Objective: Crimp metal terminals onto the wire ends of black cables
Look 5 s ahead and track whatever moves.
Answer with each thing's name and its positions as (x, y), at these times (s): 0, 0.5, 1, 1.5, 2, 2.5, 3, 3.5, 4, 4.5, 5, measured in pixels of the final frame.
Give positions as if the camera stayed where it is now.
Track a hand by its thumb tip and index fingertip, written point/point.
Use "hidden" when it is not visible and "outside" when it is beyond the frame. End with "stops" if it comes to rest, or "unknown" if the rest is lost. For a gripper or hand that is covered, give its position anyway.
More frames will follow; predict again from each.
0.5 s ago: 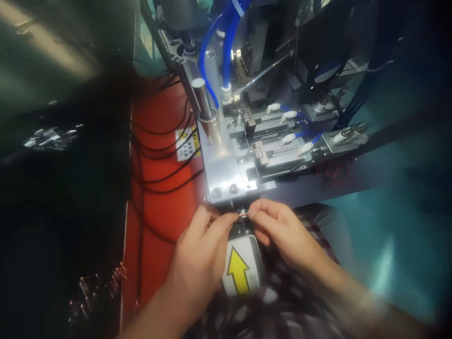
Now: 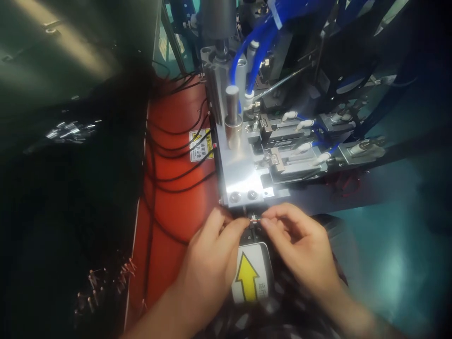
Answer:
left hand: (236, 231)/(251, 223) (233, 234)/(249, 225) (235, 231)/(248, 223) (234, 231)/(249, 223) (236, 232)/(253, 224) (226, 233)/(243, 226) (226, 232)/(239, 226) (226, 233)/(239, 225) (225, 234)/(239, 225) (224, 232)/(239, 225) (223, 233)/(234, 230)
right hand: (264, 220)/(263, 223) (262, 219)/(263, 227) (260, 218)/(261, 224) (254, 214)/(262, 227) (264, 209)/(263, 225) (260, 215)/(263, 228) (263, 210)/(265, 226) (259, 219)/(255, 223) (258, 213)/(265, 229) (259, 214)/(261, 223) (264, 213)/(264, 224)

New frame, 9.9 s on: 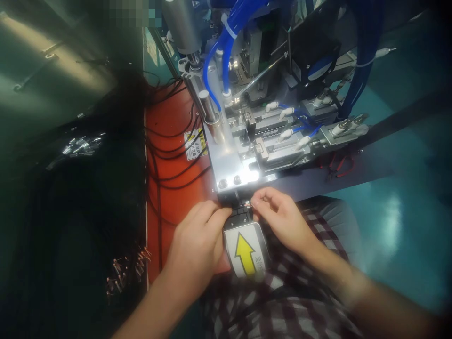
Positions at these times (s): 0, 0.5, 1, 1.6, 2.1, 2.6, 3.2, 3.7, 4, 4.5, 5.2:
left hand: (218, 219)/(229, 213) (224, 219)/(240, 206) (223, 219)/(239, 207) (220, 223)/(238, 207) (221, 221)/(238, 208) (217, 220)/(237, 206) (219, 218)/(238, 207) (218, 224)/(239, 207) (217, 227)/(243, 204) (216, 230)/(243, 204) (219, 227)/(243, 204)

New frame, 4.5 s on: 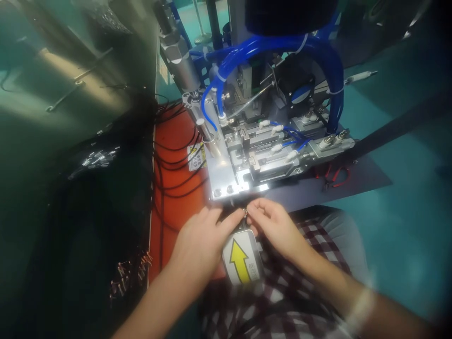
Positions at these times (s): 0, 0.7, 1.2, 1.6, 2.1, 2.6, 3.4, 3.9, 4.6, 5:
left hand: (213, 237)/(239, 212) (215, 234)/(239, 212) (213, 224)/(224, 221) (205, 229)/(218, 223) (205, 227)/(220, 221) (205, 228)/(219, 220) (205, 227)/(218, 220) (189, 234)/(195, 231) (181, 235)/(196, 227) (181, 239)/(195, 226)

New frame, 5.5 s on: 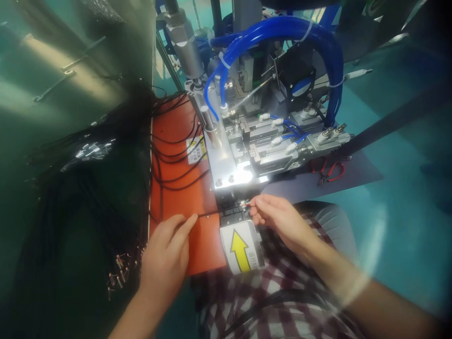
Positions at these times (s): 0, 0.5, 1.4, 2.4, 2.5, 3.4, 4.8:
black cable with stripped wire ends: (158, 218) (163, 214) (158, 222) (147, 235) (145, 237) (145, 204) (143, 207)
left hand: (180, 232)/(197, 216) (182, 230)/(200, 211) (185, 232)/(195, 220) (191, 233)/(200, 222) (190, 235)/(200, 223) (181, 217)/(193, 201) (182, 220)/(196, 200)
right hand: (252, 198)/(252, 208) (250, 199)/(252, 210) (278, 211)/(277, 223) (302, 274)/(307, 274) (303, 273)/(308, 271) (294, 269)/(302, 273) (294, 277)/(303, 284)

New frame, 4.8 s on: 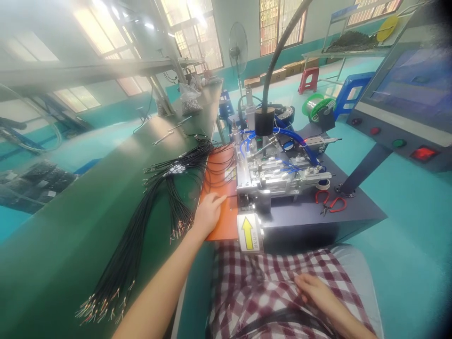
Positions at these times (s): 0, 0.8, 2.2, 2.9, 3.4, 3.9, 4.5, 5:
black cable with stripped wire ends: (203, 191) (203, 191) (211, 198) stops
left hand: (217, 205)/(226, 198) (218, 204)/(226, 197) (185, 202)/(192, 202) (208, 209)/(207, 215) (214, 211)/(218, 212) (235, 214)/(237, 214) (240, 210)/(245, 217) (239, 212)/(243, 217)
right hand: (290, 277)/(300, 292) (289, 276)/(301, 289) (280, 283)/(290, 296) unknown

